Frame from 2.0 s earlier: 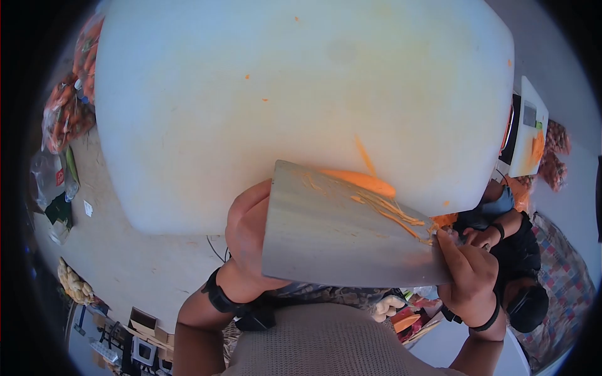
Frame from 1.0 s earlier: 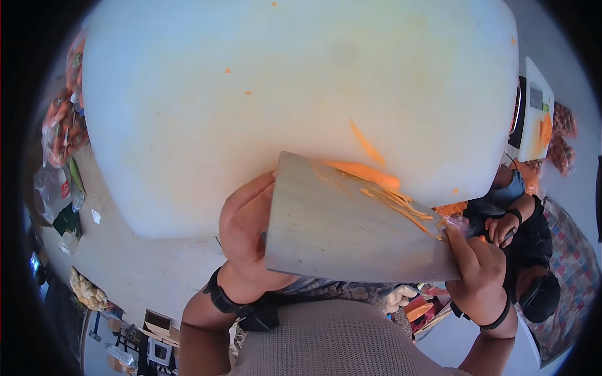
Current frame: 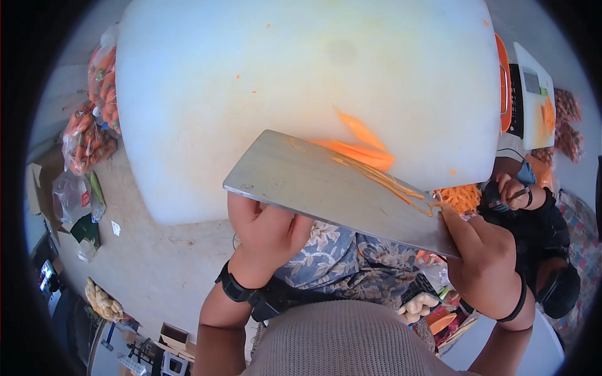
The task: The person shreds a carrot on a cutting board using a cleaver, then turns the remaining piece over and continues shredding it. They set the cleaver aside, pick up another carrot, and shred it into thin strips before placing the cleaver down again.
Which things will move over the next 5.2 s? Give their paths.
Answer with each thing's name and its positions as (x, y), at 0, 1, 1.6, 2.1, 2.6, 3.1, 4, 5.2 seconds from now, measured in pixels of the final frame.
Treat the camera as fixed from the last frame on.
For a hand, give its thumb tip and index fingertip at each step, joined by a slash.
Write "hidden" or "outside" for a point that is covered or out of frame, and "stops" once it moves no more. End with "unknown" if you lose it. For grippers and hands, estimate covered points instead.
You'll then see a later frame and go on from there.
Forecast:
steel cleaver: (334, 190) (339, 193) (283, 152) (330, 160) (331, 189) (306, 186) (330, 160) (327, 203)
peeled carrot piece: (334, 155) (326, 153) (311, 183) (313, 179) (328, 156) (330, 152) (313, 180) (328, 154)
left hand: (303, 200)/(304, 186) (306, 203)/(305, 188) (319, 192)/(313, 175) (324, 195)/(316, 174) (308, 201)/(311, 184) (307, 204)/(311, 188) (318, 186)/(305, 162) (313, 213)/(304, 185)
right hand: (459, 252)/(448, 207) (456, 258)/(445, 208) (403, 206)/(407, 200) (432, 215)/(430, 198) (449, 261)/(442, 221) (437, 249)/(424, 204) (421, 217)/(424, 211) (448, 254)/(440, 212)

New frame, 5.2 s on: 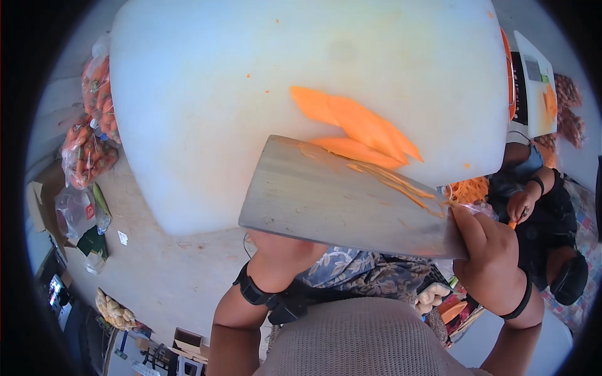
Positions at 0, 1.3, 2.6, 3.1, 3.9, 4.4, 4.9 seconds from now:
steel cleaver: (343, 202) (369, 126) (329, 189) (311, 85) (351, 184) (369, 196) (340, 180)
peeled carrot piece: (343, 152) (353, 164) (350, 152) (347, 166) (336, 149) (334, 152) (340, 150)
left hand: (331, 214)/(321, 186) (344, 183)/(332, 159) (335, 210)/(333, 190) (341, 182)/(325, 164) (328, 193)/(326, 176) (331, 202)/(329, 180) (331, 205)/(332, 186)
right hand: (465, 248)/(457, 207) (449, 203)/(452, 191) (450, 240)/(447, 203) (403, 168)/(416, 167) (461, 239)/(460, 217) (467, 252)/(466, 215) (455, 237)/(450, 211)

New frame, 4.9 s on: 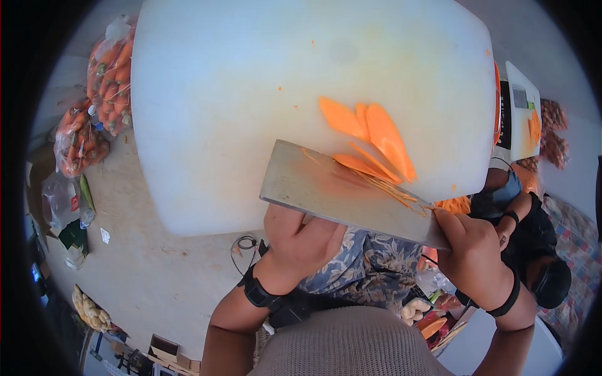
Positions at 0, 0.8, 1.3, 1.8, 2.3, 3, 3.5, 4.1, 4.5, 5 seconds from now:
steel cleaver: (343, 193) (336, 198) (340, 207) (329, 204) (324, 165) (333, 140) (312, 102) (322, 118) (361, 105) (476, 110)
peeled carrot piece: (352, 165) hidden hidden hidden (344, 187) (355, 182) (354, 177) (356, 182) (310, 187) (280, 89)
left hand: (339, 214)/(345, 196) (341, 213)/(349, 197) (340, 220)/(340, 197) (335, 220)/(336, 199) (351, 194)/(339, 185) (355, 190)/(340, 175) (357, 191)/(338, 172) (352, 192)/(345, 169) (308, 205)/(297, 182) (279, 115)/(259, 83)
right hand: (443, 245)/(440, 222) (448, 255)/(445, 221) (452, 254)/(447, 222) (443, 240)/(440, 222) (418, 211)/(421, 207) (407, 206)/(413, 198) (383, 181)/(395, 174) (391, 183)/(400, 169) (402, 174)/(409, 161) (483, 184)/(488, 184)

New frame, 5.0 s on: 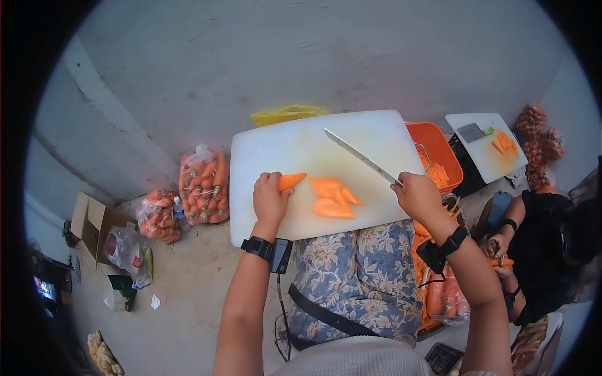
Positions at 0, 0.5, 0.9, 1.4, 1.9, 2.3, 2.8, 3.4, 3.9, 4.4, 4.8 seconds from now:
steel cleaver: (359, 156) (378, 160) (377, 160) (375, 160) (373, 163) stops
stack of broad carrot slices: (333, 196) (341, 200) (338, 201) (336, 202) (337, 204) (337, 201) (339, 200) (334, 207) (337, 210) (330, 212) (330, 212)
left hand: (290, 192)/(281, 179) (336, 194)/(345, 176) (332, 200)/(337, 184) (330, 201)/(335, 190) (330, 202)/(332, 191) (330, 197)/(335, 189) (333, 197)/(338, 188) (343, 213)/(339, 198) (334, 198)/(335, 195) (312, 193)/(314, 184) (311, 192)/(312, 185)
right hand: (393, 187)/(403, 188) (402, 193)/(407, 193) (403, 196)/(408, 194) (402, 198)/(405, 197) (404, 199)/(403, 198) (404, 200)/(403, 199) (403, 201)/(403, 200) (397, 199)/(403, 199) stops

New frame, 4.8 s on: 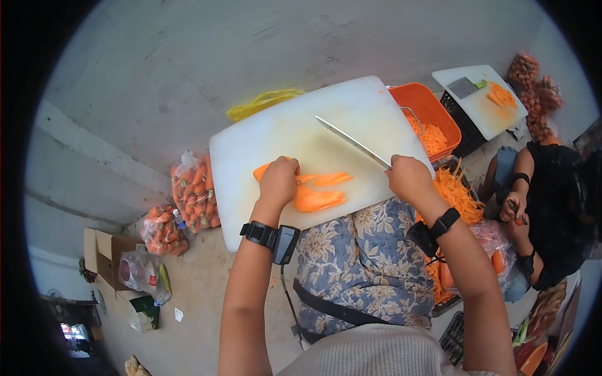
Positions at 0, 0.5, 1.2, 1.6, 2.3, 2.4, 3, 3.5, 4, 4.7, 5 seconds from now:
steel cleaver: (353, 142) (353, 141) (352, 142) (354, 141) (331, 166) (315, 186) (329, 214) (334, 226) (315, 225) (305, 224) (320, 222)
stack of broad carrot slices: (318, 199) (318, 199) (320, 200) (322, 201) (320, 202) (321, 202) (327, 203) (331, 205) (323, 203) (328, 204) (323, 206)
left hand: (295, 182)/(294, 174) (318, 170)/(320, 165) (319, 213)/(314, 190) (319, 213)/(318, 192) (319, 213)/(316, 203) (320, 212)/(318, 202) (319, 225)/(319, 215) (318, 229)/(318, 212) (319, 226)/(317, 213) (317, 229)/(321, 219) (315, 233)/(317, 218)
right hand: (388, 174)/(397, 174) (390, 175)/(396, 172) (390, 174)/(395, 172) (389, 173)/(396, 172) (374, 188)/(384, 188) (363, 200)/(371, 195) (389, 216)/(369, 195) (396, 220)/(374, 199) (379, 214)/(360, 194) (368, 206)/(357, 194) (382, 208)/(368, 197)

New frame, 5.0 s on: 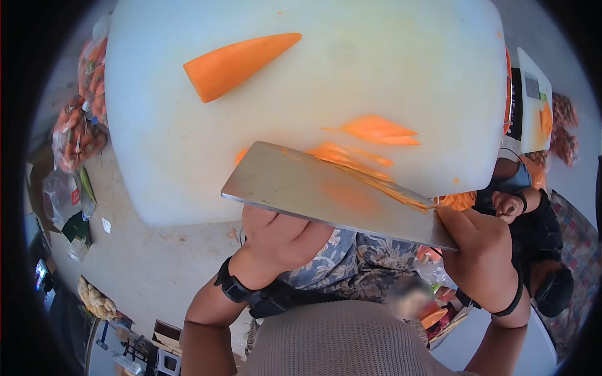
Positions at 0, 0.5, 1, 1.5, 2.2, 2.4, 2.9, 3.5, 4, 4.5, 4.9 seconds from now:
steel cleaver: (329, 193) (313, 205) (288, 196) (321, 210) (305, 183) (309, 187) (282, 157) (301, 194) (292, 157) (315, 180) (315, 207)
left hand: (318, 218)/(334, 200) (304, 220)/(311, 203) (306, 212)/(315, 201) (313, 223)/(318, 204) (308, 216)/(321, 198) (306, 222)/(322, 205) (315, 201)/(325, 189) (319, 211)/(323, 199) (323, 193)/(334, 184) (312, 193)/(319, 183) (318, 220)/(318, 200)
right hand: (450, 240)/(445, 217) (443, 243)/(435, 207) (433, 238)/(422, 203) (445, 251)/(436, 206) (443, 243)/(432, 208) (445, 243)/(434, 210) (428, 224)/(413, 192) (438, 249)/(425, 211) (412, 207)/(416, 202) (433, 240)/(430, 222) (448, 262)/(438, 213)

